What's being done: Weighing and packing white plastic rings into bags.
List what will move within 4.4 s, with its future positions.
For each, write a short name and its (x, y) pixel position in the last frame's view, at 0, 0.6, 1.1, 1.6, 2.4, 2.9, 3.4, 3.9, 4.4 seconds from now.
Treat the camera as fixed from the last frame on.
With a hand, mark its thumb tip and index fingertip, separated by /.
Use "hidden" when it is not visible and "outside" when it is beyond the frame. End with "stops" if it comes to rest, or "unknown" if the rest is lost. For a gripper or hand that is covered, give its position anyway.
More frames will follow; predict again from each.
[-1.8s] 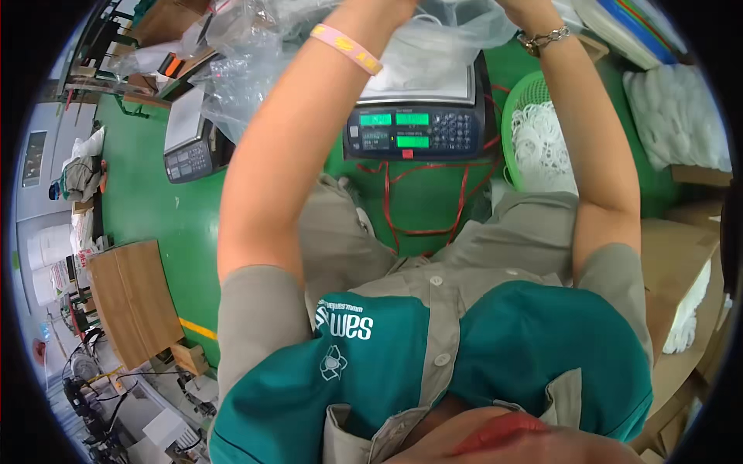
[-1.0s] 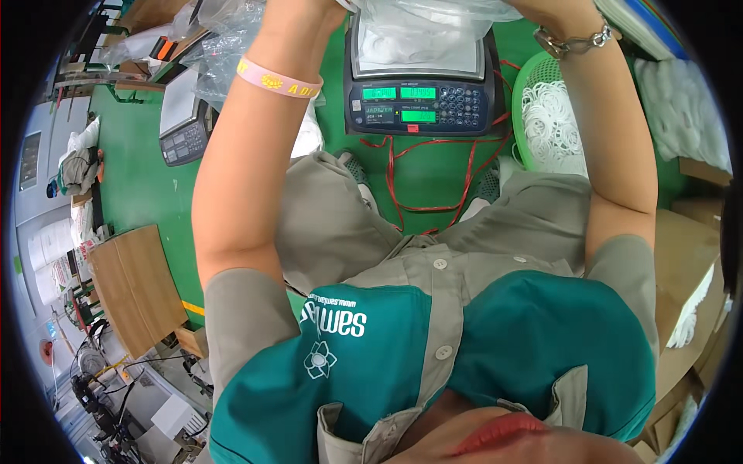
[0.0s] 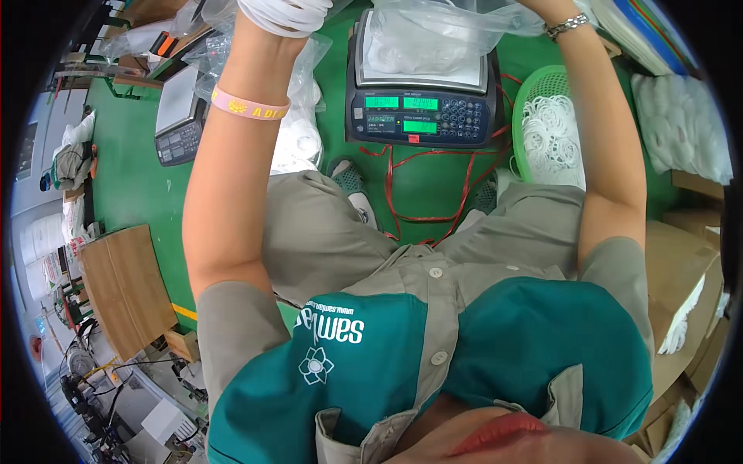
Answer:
clear plastic bag of white rings: (424, 37) (428, 54) (433, 51) (427, 42) (459, 23) (453, 11) (462, 33) (450, 40) (433, 25)
bundle of white rings: (284, 14) (328, 34) (329, 28) (304, 21) (444, 85) (429, 38) outside outside (334, 14)
left hand: outside outside outside outside (426, 60)/(479, 52) (404, 18)/outside outside outside outside
right hand: outside outside outside outside (436, 17)/(437, 10) outside outside outside outside

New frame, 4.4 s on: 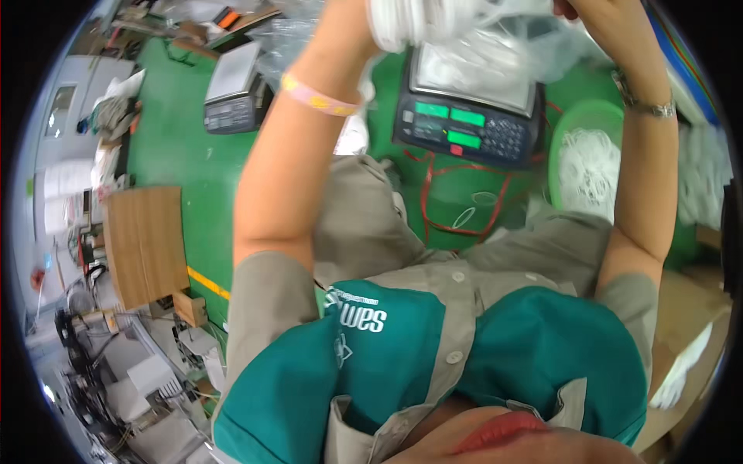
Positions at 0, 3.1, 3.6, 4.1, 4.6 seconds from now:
clear plastic bag of white rings: (499, 49) (260, 178) (331, 134) (359, 143) (359, 143)
clear plastic bag: hidden hidden (548, 291) (537, 299) (663, 275)
bundle of white rings: (418, 21) (156, 147) (290, 76) (411, 114) (525, 170)
single white ring: hidden (509, 137) (549, 312) (600, 313) (694, 308)
left hand: outside (166, 116)/(171, 109) (282, 58)/(297, 48) (401, 106)/(430, 80) (542, 156)/(560, 148)
right hand: outside (512, 126)/(511, 125) (545, 291)/(549, 302) (548, 301)/(546, 299) (719, 254)/(712, 247)

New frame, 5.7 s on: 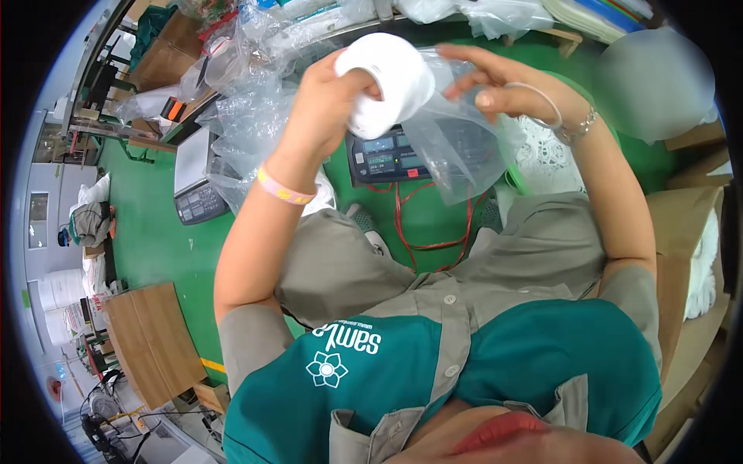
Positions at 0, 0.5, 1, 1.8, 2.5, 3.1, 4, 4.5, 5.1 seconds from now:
clear plastic bag: (453, 133) (425, 157) (467, 175) (459, 151) (457, 130) (480, 133) (466, 131) (466, 126) (408, 67)
bundle of white rings: (383, 81) (437, 95) hidden hidden hidden hidden hidden hidden hidden
single white ring: (533, 106) (502, 109) (480, 165) hidden hidden hidden hidden hidden hidden
handful of white rings: hidden hidden hidden (562, 128) (578, 132) (438, 179) hidden hidden hidden
handful of white rings: hidden hidden hidden hidden hidden hidden (567, 184) (600, 119) hidden
left hand: (372, 78)/(380, 65) (412, 79)/(406, 58) (435, 149)/(443, 112) (396, 123)/(414, 126) (409, 107)/(420, 78) (455, 149)/(458, 87) (418, 129)/(426, 86) (432, 126)/(437, 72) outside
right hand: (476, 101)/(446, 55) (452, 89)/(425, 90) (480, 161)/(474, 173) (557, 116)/(584, 123) (579, 129)/(580, 127) (459, 185)/(433, 165) (573, 191)/(575, 168) (600, 131)/(600, 109) (422, 19)/(406, 9)

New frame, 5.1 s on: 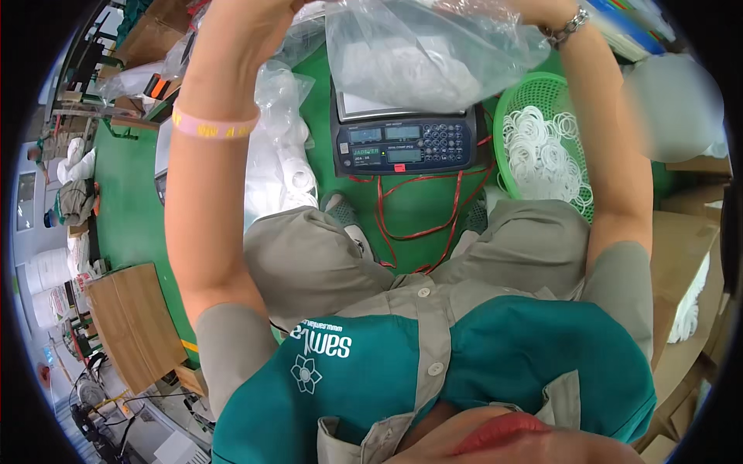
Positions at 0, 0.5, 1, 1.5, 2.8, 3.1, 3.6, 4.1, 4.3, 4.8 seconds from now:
clear plastic bag: (424, 56) (429, 42) (428, 63) (440, 55) (395, 56) (417, 78) (410, 76) (428, 51) (417, 56) (430, 57)
bundle of white rings: hidden hidden hidden hidden (401, 13) (400, 45) (308, 78) (215, 137) (249, 129) (261, 118)
left hand: outside outside outside (380, 18)/outside outside outside outside (211, 85)/(252, 68) (234, 101)/(277, 80) (246, 99)/(271, 72)
right hand: (449, 3)/outside outside outside (425, 41)/(426, 37) outside outside outside (447, 5)/(440, 1) (401, 64)/(401, 61) (425, 20)/(417, 17)

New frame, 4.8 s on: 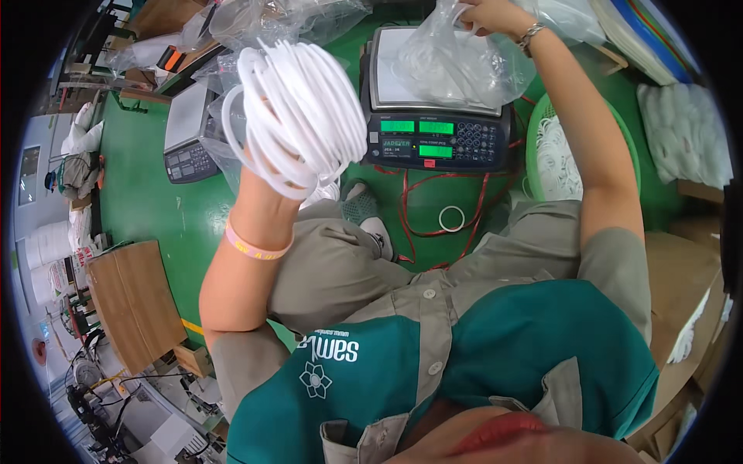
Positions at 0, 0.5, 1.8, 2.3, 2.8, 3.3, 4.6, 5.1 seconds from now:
clear plastic bag: (462, 60) (528, 124) (443, 75) (475, 60) (465, 58) (559, 36) (517, 107) (305, 180)
bundle of white rings: (296, 116) (400, 118) (232, 141) (263, 138) (297, 124) (426, 153) (650, 103) (631, 95)
left hand: (280, 93)/(310, 65) (344, 91)/(350, 54) (218, 95)/(239, 81) (249, 101)/(261, 90) (289, 79)/(303, 76) (453, 114)/(455, 68) (533, 48)/(515, 25) unknown
right hand: (458, 21)/(449, 17) (479, 16)/(465, 45) (513, 54)/(497, 47) (448, 37)/(448, 38) (500, 15)/(503, 12) (473, 108)/(466, 68) (664, 92)/(651, 73) (646, 103)/(630, 77)

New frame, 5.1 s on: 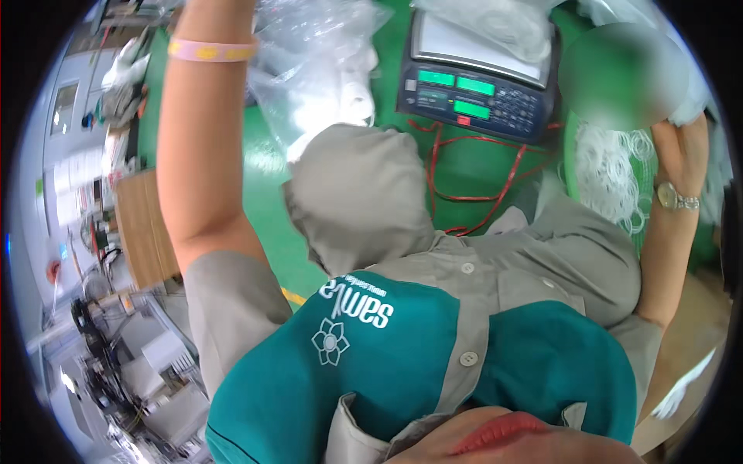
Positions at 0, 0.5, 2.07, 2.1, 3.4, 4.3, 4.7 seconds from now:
clear plastic bag: (312, 91) (219, 145) (286, 161) (286, 159) (349, 107) stops
clear plastic bag: hidden hidden hidden hidden (561, 279) (651, 259) (585, 145)
bundle of white rings: (679, 87) (657, 75) (623, 126) (627, 126) (540, 318) hidden hidden
right hand: (694, 102)/(678, 67) (661, 88)/(648, 68) (631, 124)/(620, 115) (635, 126)/(624, 117) (529, 277)/(542, 282) (717, 229)/(709, 221) (600, 72)/(601, 72)

